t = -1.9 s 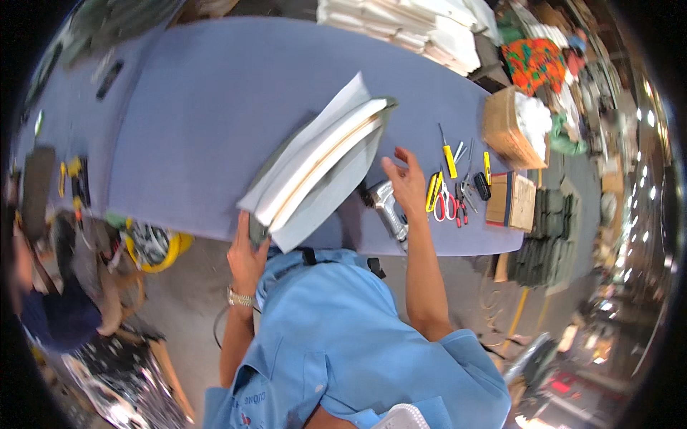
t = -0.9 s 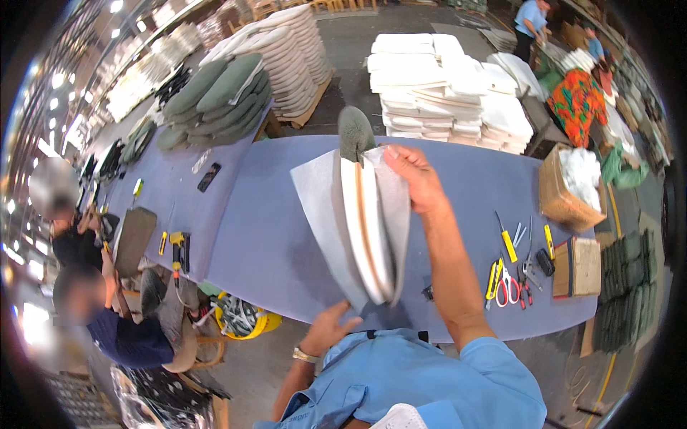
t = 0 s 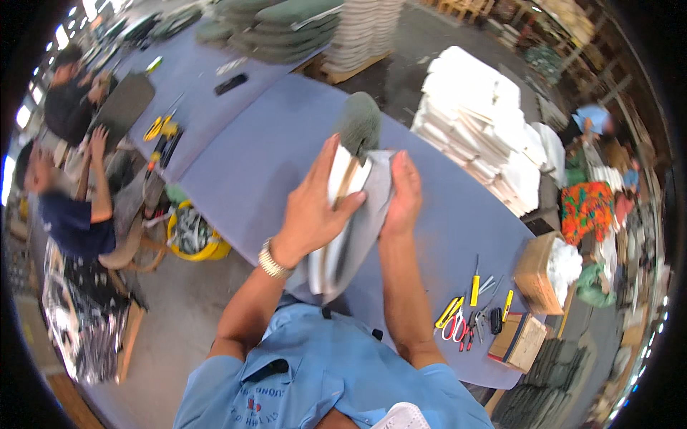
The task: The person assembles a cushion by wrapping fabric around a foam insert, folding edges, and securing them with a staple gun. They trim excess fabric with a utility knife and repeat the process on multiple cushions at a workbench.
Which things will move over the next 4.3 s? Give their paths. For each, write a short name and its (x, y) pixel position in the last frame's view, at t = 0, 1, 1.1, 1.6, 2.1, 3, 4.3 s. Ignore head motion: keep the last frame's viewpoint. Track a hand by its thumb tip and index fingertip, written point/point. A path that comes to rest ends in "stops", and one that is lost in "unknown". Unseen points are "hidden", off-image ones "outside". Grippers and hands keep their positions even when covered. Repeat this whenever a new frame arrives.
green fabric-covered foam cushion: (343, 209) (335, 284) (335, 284) (334, 285) (338, 284) (341, 284) (332, 280)
left hand: (360, 197)/(332, 139) (390, 287)/(413, 262) (393, 286)/(417, 265) (392, 290)/(413, 269) (389, 286)/(406, 270) (386, 268)/(398, 255) (408, 236)/(404, 238)
right hand: (399, 153)/(381, 167) (405, 278)/(405, 280) (399, 276)/(396, 282) (414, 272)/(408, 290) (410, 274)/(409, 288) (403, 259)/(393, 271) (401, 262)/(391, 271)

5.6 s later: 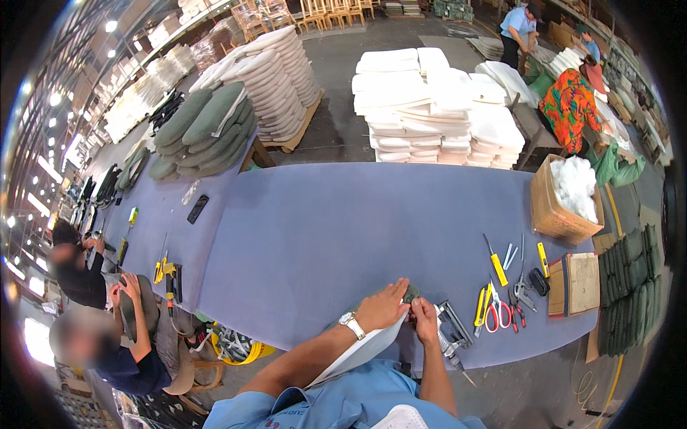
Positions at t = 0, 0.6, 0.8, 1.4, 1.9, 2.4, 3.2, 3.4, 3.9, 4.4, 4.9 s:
green fabric-covered foam cushion: (360, 345) (360, 342) (367, 343) (369, 339) (364, 337) (363, 330) (368, 338) (369, 339) (353, 348) stops
silver pneumatic staple gun: (449, 330) (440, 322) (446, 322) (434, 320) (430, 318) (427, 314) (443, 321) (444, 318) (441, 338) stops
large yellow utility knife: (482, 307) (482, 307) (482, 307) (482, 307) (482, 307) (482, 307) (482, 307) (482, 307) (482, 307) (474, 298) (410, 312)
left hand: (406, 306)/(404, 281) (411, 309)/(405, 285) (409, 309)/(402, 284) (401, 307)/(400, 280) (397, 313)/(401, 285) (396, 316)/(405, 285) (403, 312)/(397, 281) (404, 313)/(397, 282) (397, 380)/(429, 342) outside (403, 321)/(429, 288)
right hand: (414, 301)/(411, 311) (432, 333)/(447, 315) (439, 325)/(452, 317) (414, 335)/(422, 327) (414, 340)/(422, 332) (416, 346)/(432, 328) (427, 347)/(437, 339) (429, 338)/(445, 323) (472, 315)/(483, 305) (466, 313)/(482, 300) (411, 320)/(415, 303)

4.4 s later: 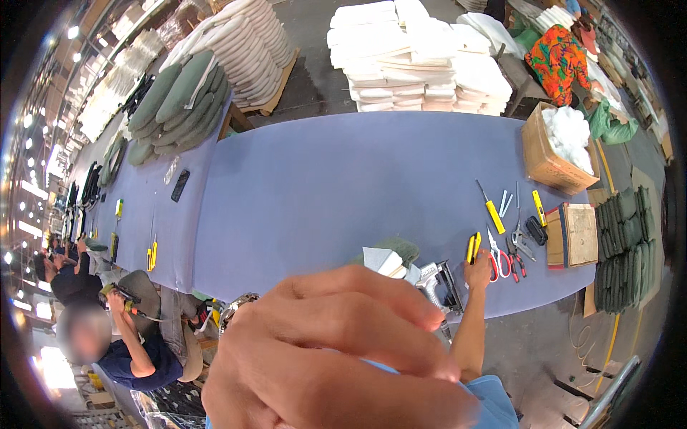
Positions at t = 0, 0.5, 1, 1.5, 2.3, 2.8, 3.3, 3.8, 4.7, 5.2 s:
green fabric-covered foam cushion: (381, 268) (381, 268) (381, 268) (401, 280) (391, 291) (382, 292) (366, 291) (365, 297) (371, 295) (370, 292)
large yellow utility knife: (473, 248) (412, 263) (368, 254) (392, 273) (395, 270) (385, 278) (367, 283) (374, 287) (398, 282) (399, 279)
left hand: outside (405, 274)/(431, 236) (359, 266)/(363, 246) (379, 286)/(384, 267) (380, 282)/(387, 263) (370, 289)/(378, 270) (358, 299)/(363, 277) (365, 299)/(371, 279) (386, 294)/(391, 274) (388, 293)/(391, 273)
right hand: (466, 264)/(481, 250) (412, 273)/(415, 254) (435, 265)/(438, 259) (408, 266)/(410, 270) (408, 263)/(407, 267) (408, 265)/(407, 269) (420, 271)/(424, 268) (417, 279)/(420, 277) (409, 284)/(412, 281) (410, 279)/(413, 277)

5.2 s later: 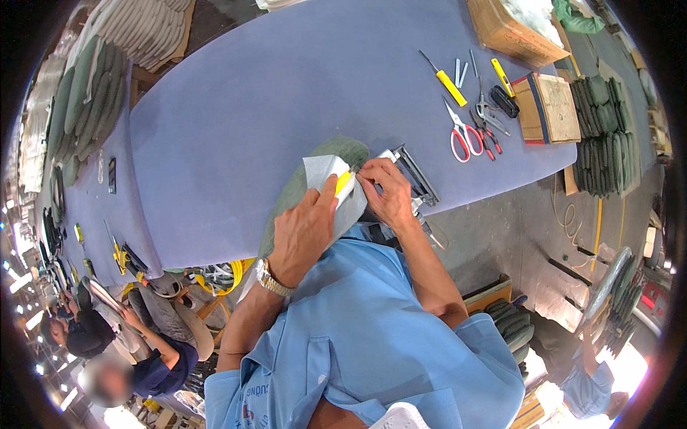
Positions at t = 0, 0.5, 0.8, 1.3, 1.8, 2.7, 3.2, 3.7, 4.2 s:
green fabric-covered foam cushion: (313, 209) (313, 210) (313, 215) (279, 238) (333, 204) (233, 152) (252, 148) (231, 171) (222, 182)
large yellow utility knife: (341, 183) (342, 190) (337, 198) (374, 165) (438, 147) (416, 157) (398, 165) stops
left hand: (336, 203)/(333, 178) (336, 208)/(336, 184) (332, 217)/(332, 191) (373, 187)/(360, 138) (393, 157)/(380, 158) (130, 224)/(157, 221) (199, 226)/(213, 207) (250, 228)/(226, 225) (268, 224)/(247, 223)
right hand: (361, 178)/(363, 175) (368, 179)/(369, 175) (368, 181)/(371, 177) (380, 166)/(373, 154) (432, 143)/(436, 139) (367, 112)/(363, 102) (247, 190)/(229, 173) (240, 212)/(229, 205) (243, 223)/(245, 214)

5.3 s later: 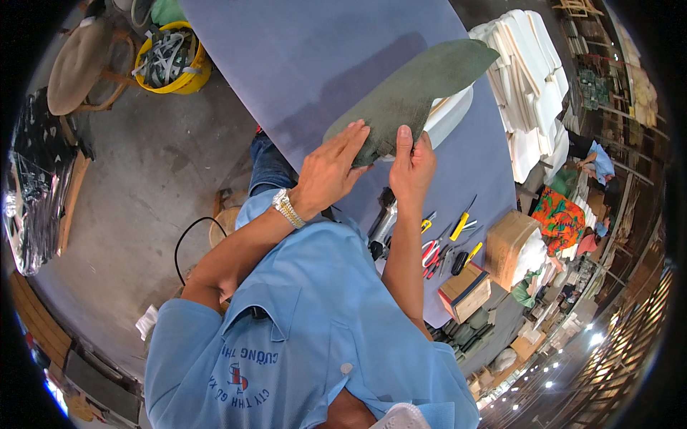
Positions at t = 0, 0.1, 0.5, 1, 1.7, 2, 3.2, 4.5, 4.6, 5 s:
green fabric-covered foam cushion: (413, 102) (414, 99) (422, 98) (409, 89) (397, 91) (403, 100) stops
large yellow utility knife: (426, 224) (426, 224) (426, 224) (426, 224) (422, 229) (449, 225) (445, 153) (445, 150) (446, 151) (453, 164)
left hand: (363, 168)/(367, 128) (362, 165)/(366, 124) (355, 163)/(361, 119) (355, 136)/(371, 118) (345, 132)/(342, 128) (345, 141)/(353, 138) (354, 142)/(349, 138) (352, 144)/(343, 141) stops
right hand: (404, 126)/(397, 135) (404, 125)/(397, 136) (372, 123)/(378, 126) (422, 165)/(411, 154) (409, 231)/(414, 236) (441, 228)/(449, 222) (427, 122)/(422, 124) (420, 120)/(417, 123) (420, 121)/(417, 125) (426, 133)/(423, 135)

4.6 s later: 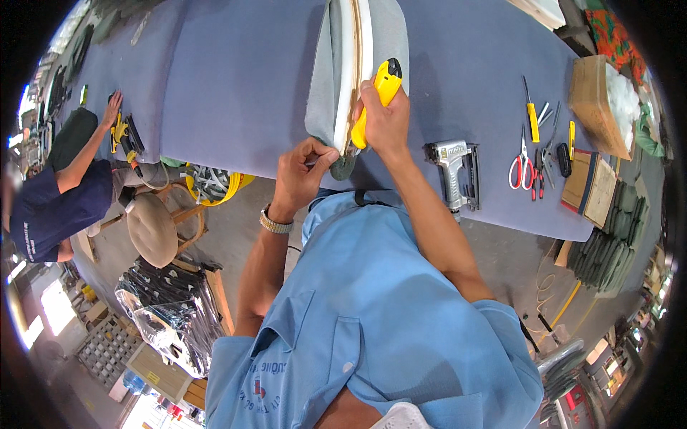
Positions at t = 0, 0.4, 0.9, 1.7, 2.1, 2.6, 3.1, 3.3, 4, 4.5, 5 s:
green fabric-covered foam cushion: (355, 75) (359, 75) (359, 74) (365, 77) (364, 77) (359, 74) (362, 65) (352, 62) (325, 65) (343, 65) (338, 81)
large yellow utility knife: (376, 104) (388, 112) (391, 112) (393, 111) (387, 108) (377, 107) (388, 104) (376, 101) (506, 142) (513, 150) (513, 150)
left hand: (336, 154)/(330, 158) (339, 156)/(333, 161) (338, 159)/(331, 162) (344, 162)/(339, 161) (344, 163)/(338, 161) (343, 163)/(339, 163) (344, 161)/(334, 149) (355, 170)/(313, 125) (340, 159)/(319, 150) (329, 155)/(305, 132) (321, 178)/(299, 165)
right hand: (363, 85)/(367, 89) (374, 90)/(376, 93) (376, 89)/(379, 91) (380, 91)/(379, 94) (373, 90)/(372, 95) (363, 89)/(364, 94) (369, 79)/(369, 84) (354, 78)/(358, 82) (498, 130)/(515, 128) (426, 97)/(422, 89) (361, 99)/(359, 99)

